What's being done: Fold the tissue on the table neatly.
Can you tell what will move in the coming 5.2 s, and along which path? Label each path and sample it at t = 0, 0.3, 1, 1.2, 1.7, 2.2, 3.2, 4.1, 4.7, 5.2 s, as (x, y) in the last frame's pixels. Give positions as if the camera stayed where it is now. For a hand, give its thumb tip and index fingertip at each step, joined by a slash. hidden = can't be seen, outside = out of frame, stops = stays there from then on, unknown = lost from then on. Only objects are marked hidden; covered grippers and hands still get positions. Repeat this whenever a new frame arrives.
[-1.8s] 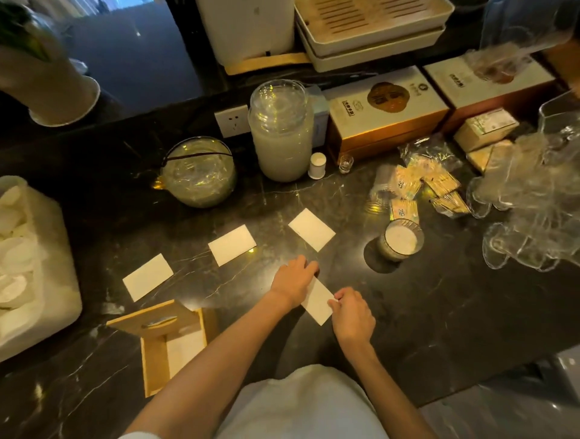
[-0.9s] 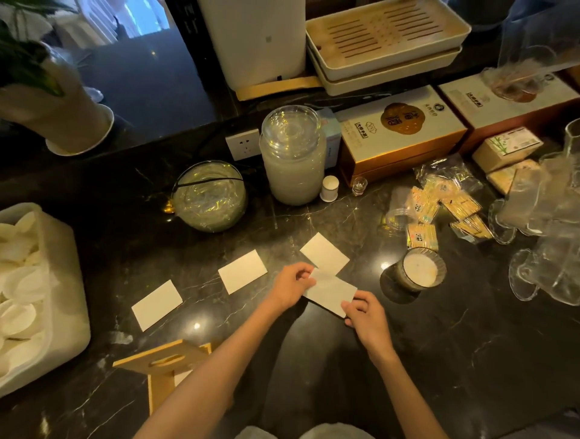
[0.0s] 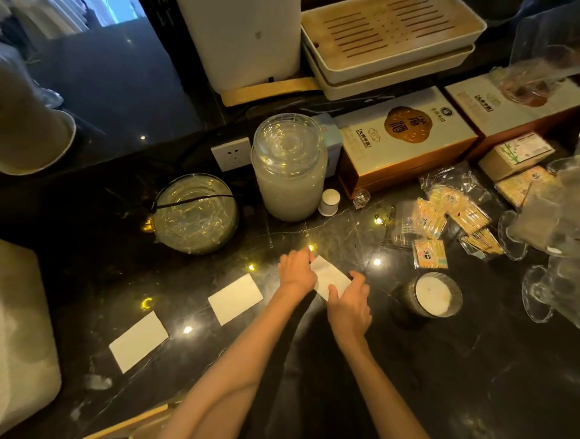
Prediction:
white folded tissue: (329, 278) (295, 275) (237, 295) (238, 291) (105, 318) (135, 336) (156, 321) outside outside outside
left hand: (304, 271)/(313, 262) (276, 284)/(278, 274) (223, 313)/(217, 303) (226, 306)/(224, 296) (87, 338)/(91, 308) (124, 352)/(112, 342) (145, 340)/(137, 315) outside outside outside
right hand: (333, 286)/(352, 275) (305, 283)/(328, 258) (256, 293)/(257, 272) (249, 295)/(263, 261) (121, 319)/(129, 298) (153, 332)/(145, 318) (168, 323)/(161, 291) outside/(223, 384) outside outside

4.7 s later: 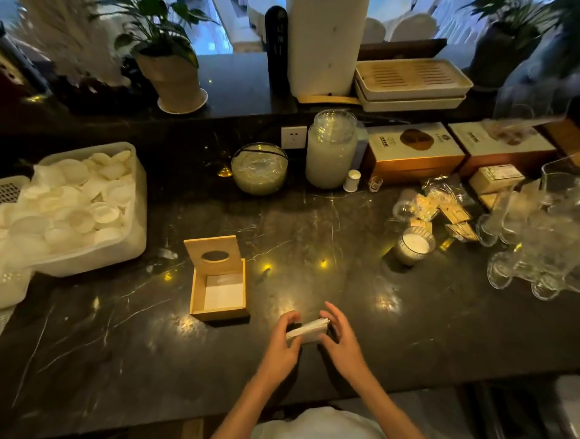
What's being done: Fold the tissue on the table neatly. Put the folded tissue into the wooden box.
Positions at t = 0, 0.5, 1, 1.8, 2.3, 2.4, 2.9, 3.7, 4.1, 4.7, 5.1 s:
white folded tissue: (307, 330) (303, 325) (298, 318) (262, 349) (249, 298) (251, 294) (225, 288) (227, 298) (226, 294) (215, 298) (222, 296)
left hand: (301, 339)/(302, 313) (297, 332)/(303, 320) (290, 329)/(290, 315) (250, 331)/(254, 323) (190, 291)/(188, 272) (196, 293)/(193, 269) (196, 298)/(191, 270) (189, 304)/(188, 268) (191, 303)/(189, 268) (190, 304)/(192, 280) (191, 306)/(193, 285)
right hand: (322, 341)/(325, 305) (319, 330)/(310, 305) (314, 322)/(306, 299) (253, 326)/(246, 318) (241, 294)/(238, 290) (243, 293)/(241, 289) (219, 278)/(212, 270) (212, 296)/(214, 281) (205, 299)/(215, 283) (202, 291)/(201, 277) (242, 287)/(221, 287)

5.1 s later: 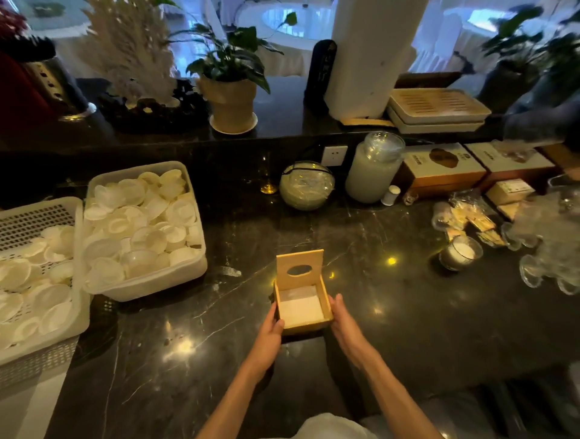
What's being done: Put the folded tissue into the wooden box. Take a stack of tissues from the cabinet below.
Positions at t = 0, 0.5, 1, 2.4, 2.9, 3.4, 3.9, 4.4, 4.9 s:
left hand: (283, 320)/(276, 300) (305, 342)/(292, 314) (326, 432)/(295, 403) outside unknown
right hand: (336, 298)/(315, 299) (332, 321)/(326, 300) (355, 401)/(345, 360) outside unknown

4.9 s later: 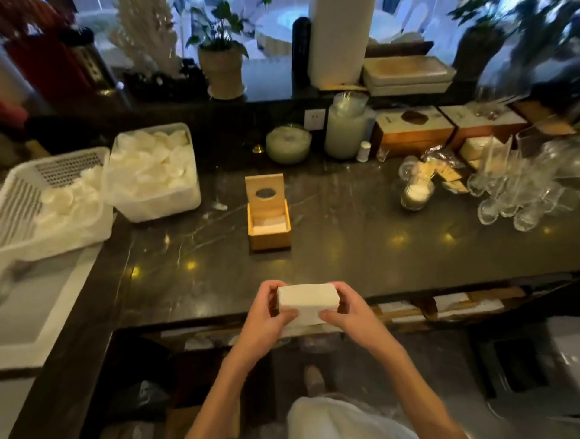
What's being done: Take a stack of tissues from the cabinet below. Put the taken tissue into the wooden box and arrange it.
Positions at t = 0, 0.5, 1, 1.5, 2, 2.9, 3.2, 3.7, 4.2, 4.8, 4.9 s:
thick stack of white tissues: (308, 301) (329, 203) (326, 229) (326, 229) (326, 224) (290, 226) (282, 200) (262, 202) (267, 221) (269, 228) (268, 228)
left hand: (295, 313)/(288, 290) (320, 214)/(322, 197) (318, 244)/(317, 226) (318, 241)/(318, 227) (324, 235)/(317, 223) (284, 211)/(281, 216) (244, 207)/(241, 204) (251, 226)/(250, 212) stops
right hand: (320, 316)/(319, 292) (336, 215)/(337, 197) (329, 242)/(340, 220) (329, 241)/(337, 223) (333, 234)/(333, 222) (288, 224)/(284, 228) (287, 201)/(280, 200) (265, 206)/(263, 198) (266, 220)/(261, 218) (267, 227)/(270, 229) (266, 225)/(269, 228)

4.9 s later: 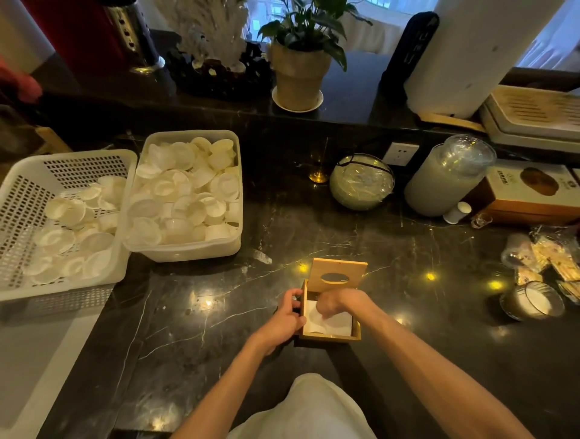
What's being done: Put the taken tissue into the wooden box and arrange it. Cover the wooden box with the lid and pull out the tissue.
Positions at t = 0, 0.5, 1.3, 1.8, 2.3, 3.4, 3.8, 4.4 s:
left hand: (303, 320)/(304, 290) (304, 320)/(304, 291) (304, 318)/(303, 291) (305, 318)/(304, 293) (315, 329)/(309, 306) (311, 302)/(302, 278) (308, 306)/(317, 299) (311, 278)/(324, 291)
right hand: (324, 314)/(324, 311) (328, 311)/(317, 300) (336, 304)/(321, 294) (346, 320)/(341, 317) (346, 330)/(344, 305) (356, 302)/(358, 283) (369, 307)/(357, 297) (369, 283)/(348, 297)

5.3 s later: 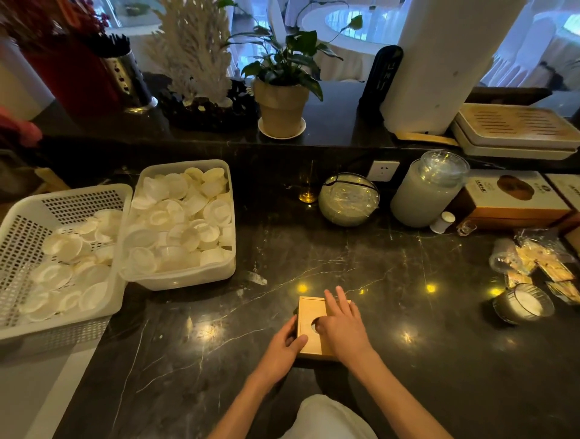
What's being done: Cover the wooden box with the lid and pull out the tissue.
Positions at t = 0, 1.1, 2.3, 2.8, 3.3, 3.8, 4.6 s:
left hand: (307, 338)/(298, 313) (307, 339)/(298, 314) (307, 337)/(298, 314) (315, 327)/(321, 314) (325, 316)/(325, 317) (326, 320)/(325, 325) (322, 318)/(322, 323)
right hand: (318, 329)/(313, 322) (320, 336)/(315, 323) (318, 326)/(320, 322) (332, 336)/(330, 334) (334, 318)/(331, 318) (329, 320)/(328, 324) (331, 326)/(338, 333)

